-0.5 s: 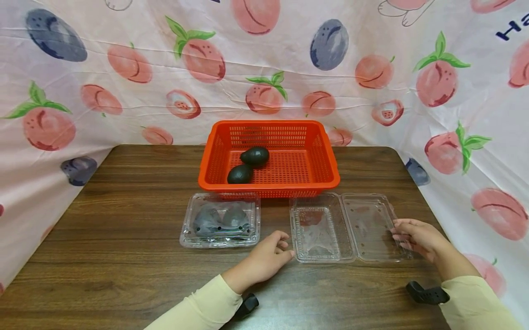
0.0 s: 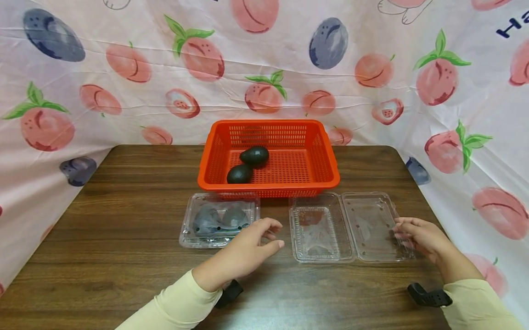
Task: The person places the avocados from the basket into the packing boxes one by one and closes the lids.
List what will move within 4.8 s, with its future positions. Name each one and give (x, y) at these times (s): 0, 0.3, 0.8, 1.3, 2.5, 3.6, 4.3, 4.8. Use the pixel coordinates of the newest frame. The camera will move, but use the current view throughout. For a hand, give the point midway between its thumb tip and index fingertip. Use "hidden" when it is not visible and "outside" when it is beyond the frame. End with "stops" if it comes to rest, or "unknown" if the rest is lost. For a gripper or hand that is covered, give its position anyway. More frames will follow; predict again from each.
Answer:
left hand: (275, 234) (263, 221) (249, 200) (237, 179) (233, 159) (238, 151) (239, 152) (239, 156)

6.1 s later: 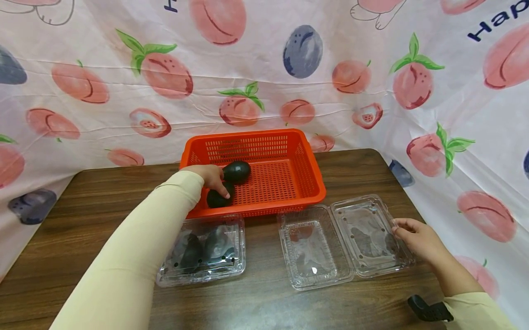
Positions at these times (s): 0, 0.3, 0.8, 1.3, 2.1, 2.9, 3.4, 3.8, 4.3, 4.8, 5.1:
dark green avocado: (220, 196) (220, 196) (221, 196) (223, 196) (226, 193) (229, 180) (230, 175) (228, 169) (229, 167) (231, 168) (237, 170)
left hand: (217, 187) (218, 189) (220, 191) (222, 193) (222, 191) (224, 180) (223, 173) (221, 169) (222, 166) (224, 168) (230, 170)

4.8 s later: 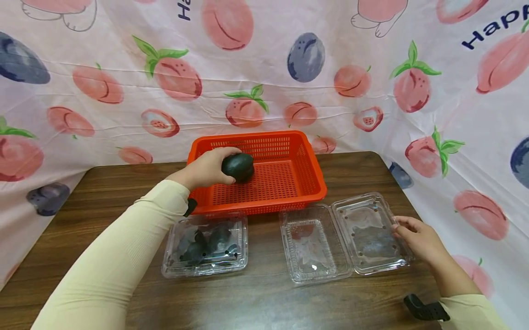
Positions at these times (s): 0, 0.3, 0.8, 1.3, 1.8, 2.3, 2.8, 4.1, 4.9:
dark green avocado: (236, 166) (242, 168) (252, 172) (263, 179) (277, 189) (292, 199) (309, 212) (322, 233) (321, 230)
left hand: (230, 166) (235, 168) (246, 172) (257, 180) (270, 189) (284, 199) (301, 212) (313, 233) (312, 230)

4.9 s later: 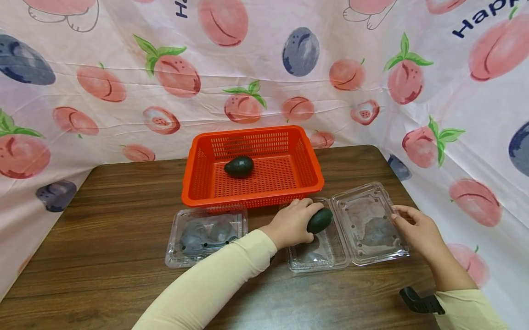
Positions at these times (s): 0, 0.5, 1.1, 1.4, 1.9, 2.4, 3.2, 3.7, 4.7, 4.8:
left hand: (309, 221) (306, 219) (305, 220) (305, 220) (305, 221) (304, 219) (305, 218) (303, 216) (266, 181) (263, 180)

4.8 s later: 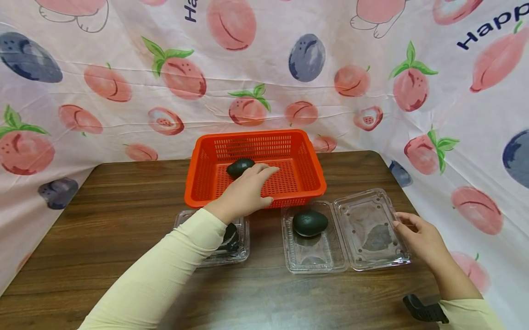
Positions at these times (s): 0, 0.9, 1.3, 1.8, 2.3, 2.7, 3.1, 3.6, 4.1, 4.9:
left hand: (267, 184) (240, 171) (235, 167) (231, 162) (225, 160) (225, 159) (228, 157) (230, 157) (233, 158) (236, 160)

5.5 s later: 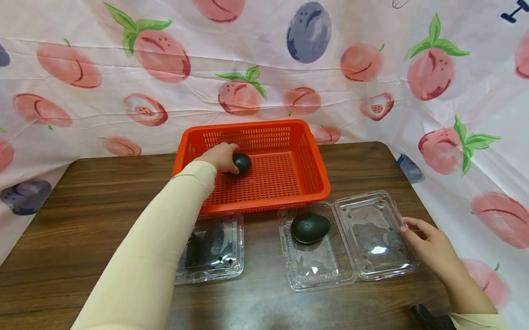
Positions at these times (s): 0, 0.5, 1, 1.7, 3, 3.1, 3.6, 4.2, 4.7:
dark green avocado: (241, 164) (241, 163) (241, 163) (242, 164) (243, 163) (243, 161) (243, 153) (249, 148) (257, 159)
left hand: (230, 159) (232, 162) (232, 162) (233, 163) (235, 161) (235, 160) (234, 152) (242, 150) (249, 160)

